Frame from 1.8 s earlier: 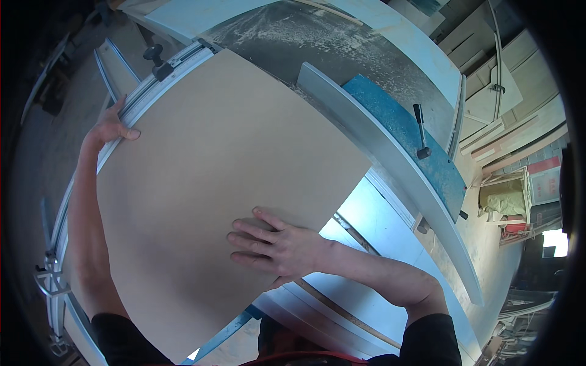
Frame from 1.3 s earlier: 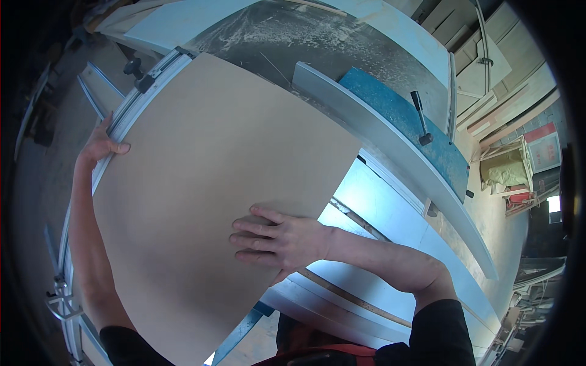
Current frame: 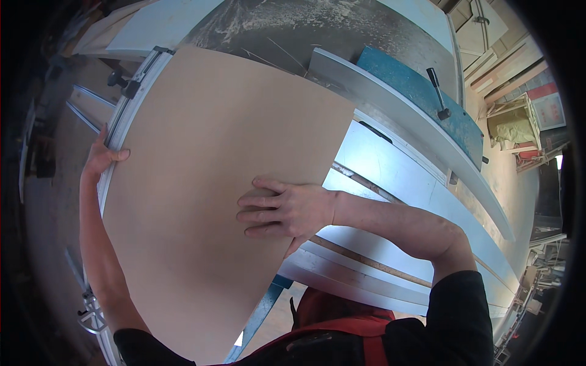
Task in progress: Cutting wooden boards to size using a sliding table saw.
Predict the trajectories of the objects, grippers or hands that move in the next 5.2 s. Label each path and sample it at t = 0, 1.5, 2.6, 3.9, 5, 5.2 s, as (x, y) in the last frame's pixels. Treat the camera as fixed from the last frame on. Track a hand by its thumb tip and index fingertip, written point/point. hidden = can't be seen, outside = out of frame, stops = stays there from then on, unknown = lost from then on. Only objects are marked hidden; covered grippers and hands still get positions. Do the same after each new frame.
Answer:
stacked wooden boards: (209, 174) (193, 160) (184, 152) (122, 129) (45, 174) (45, 174)
narrow wood offcut strip: hidden hidden (267, 46) (298, 75) hidden hidden
sliding saw table with crosscut fence: (366, 188) (339, 165) (307, 147) (251, 154) (157, 116) (217, 88)
left hand: (129, 156)/(107, 124) (117, 139)/(101, 114) (113, 133)/(99, 109) (71, 113)/(66, 109) (64, 154)/(61, 144) (85, 193)/(82, 182)
right hand: (288, 260)/(252, 232) (248, 235)/(214, 205) (222, 215)/(189, 186) (130, 56)/(131, 49) unknown

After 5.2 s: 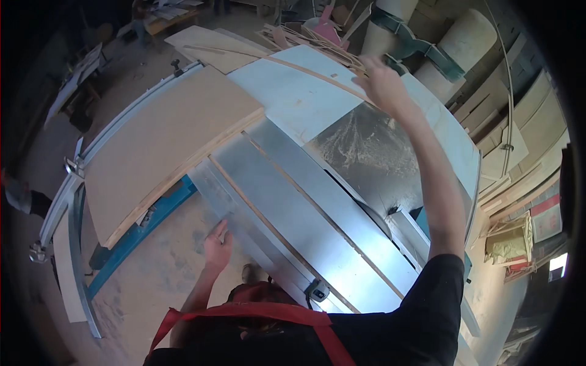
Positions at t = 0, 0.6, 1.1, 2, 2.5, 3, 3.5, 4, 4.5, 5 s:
tape measure: (318, 291) (318, 291) (318, 291) (135, 323) (121, 239) (127, 166) (89, 157) (93, 184) (91, 195) (95, 199)
left hand: (229, 232)/(226, 220) (235, 284)/(237, 278) (191, 272)/(192, 266) (127, 334)/(126, 322) (114, 232)/(119, 229) (123, 153)/(131, 152) (93, 159)/(95, 162) (89, 165)/(89, 170) (83, 180)/(84, 182) (78, 188)/(79, 187)
right hand: (360, 89)/(364, 69) (319, 305)/(324, 285) (332, 251)/(349, 242) (128, 331)/(131, 327) (123, 210)/(126, 210) (122, 151)/(124, 150) (223, 61)/(225, 61) (213, 72)/(219, 71) (158, 104)/(167, 96) (147, 114)/(156, 108)

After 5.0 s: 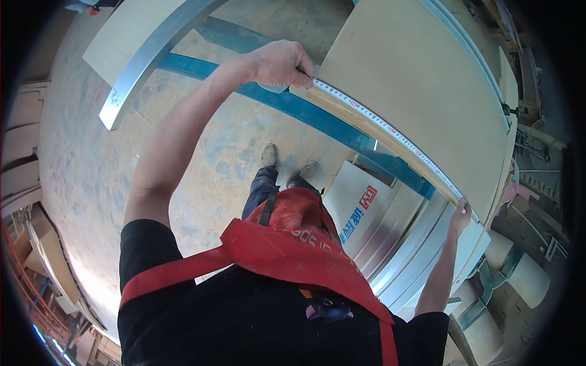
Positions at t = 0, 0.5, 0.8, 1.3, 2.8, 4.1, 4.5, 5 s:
tape measure: (277, 82) (272, 87) (269, 88) (273, 87) (270, 75) (270, 70) (273, 113) (389, 107)
left hand: (305, 83)/(304, 80) (292, 82)/(292, 79) (298, 81)/(296, 81) (317, 77)/(314, 78) (359, 66)/(356, 66) (308, 43)/(309, 44) (337, 71)/(333, 70) (458, 85)/(452, 67)
right hand: (463, 198)/(465, 201) (457, 192)/(462, 196) (458, 188)/(462, 192) (460, 187)/(463, 191) (482, 218)/(480, 217) (471, 195)/(470, 197) (494, 209)/(486, 206) (492, 118)/(482, 114)

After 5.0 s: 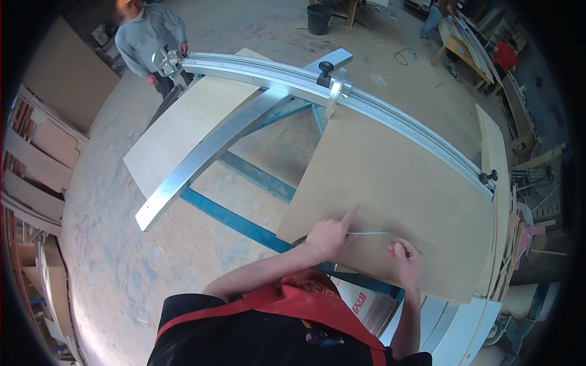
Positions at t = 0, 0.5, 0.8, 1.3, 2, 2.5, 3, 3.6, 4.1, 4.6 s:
tape measure: (334, 242) (338, 226) stops
metal flip stop with black knob: (333, 90) (333, 90) (333, 90) (333, 90) (325, 88) stops
left hand: (351, 236)/(351, 219) (268, 126)/(269, 118) (295, 128)/(295, 117) (304, 70)/(305, 61) (327, 61)/(331, 61) (329, 60)/(330, 56) (326, 63)/(326, 54) (316, 76)/(317, 71) stops
right hand: (399, 241)/(395, 238) (382, 192)/(381, 192) (382, 174)/(381, 176) (381, 165)/(380, 168) (339, 78)/(340, 74) stops

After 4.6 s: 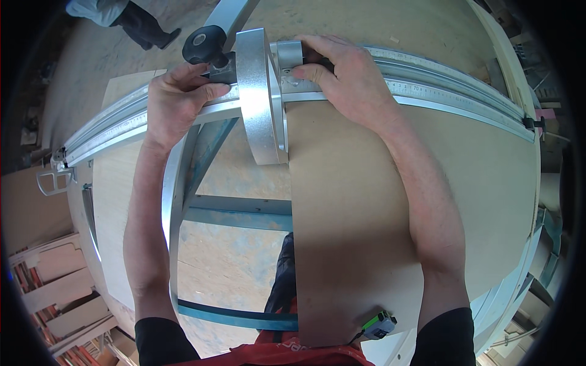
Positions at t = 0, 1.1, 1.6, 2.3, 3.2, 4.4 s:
stacked wooden boards: (396, 210) (396, 210) (396, 210) (396, 210) (469, 264) (457, 313)
metal flip stop with black knob: (258, 84) (269, 81) (304, 100) (314, 79) (246, 65) (246, 65)
sliding saw table with crosscut fence: (490, 316) (490, 316) (490, 316) (490, 316) (490, 316) (455, 335)
left hand: (222, 89)/(219, 65) (221, 84)/(218, 63) (198, 83)/(198, 45) (174, 89)/(172, 62) outside/(357, 340) outside
right hand: (301, 72)/(299, 44) (303, 70)/(299, 42) (156, 33)/(143, 20) (101, 78)/(156, 25) (463, 357)/(479, 338) outside

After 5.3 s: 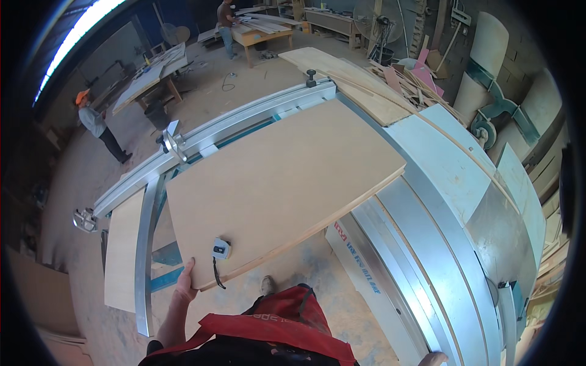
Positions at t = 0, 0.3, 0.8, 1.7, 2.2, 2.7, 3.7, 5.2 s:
stacked wooden boards: (284, 178) (301, 204) (326, 273) outside outside hidden hidden hidden
sliding saw table with crosscut fence: (426, 252) (438, 267) (459, 338) outside hidden hidden hidden hidden
left hand: (191, 259)/(200, 258) (202, 293)/(208, 288) (219, 349)/(213, 341) outside outside unknown
right hand: (453, 349)/(438, 350) (461, 354)/(448, 355) outside unknown

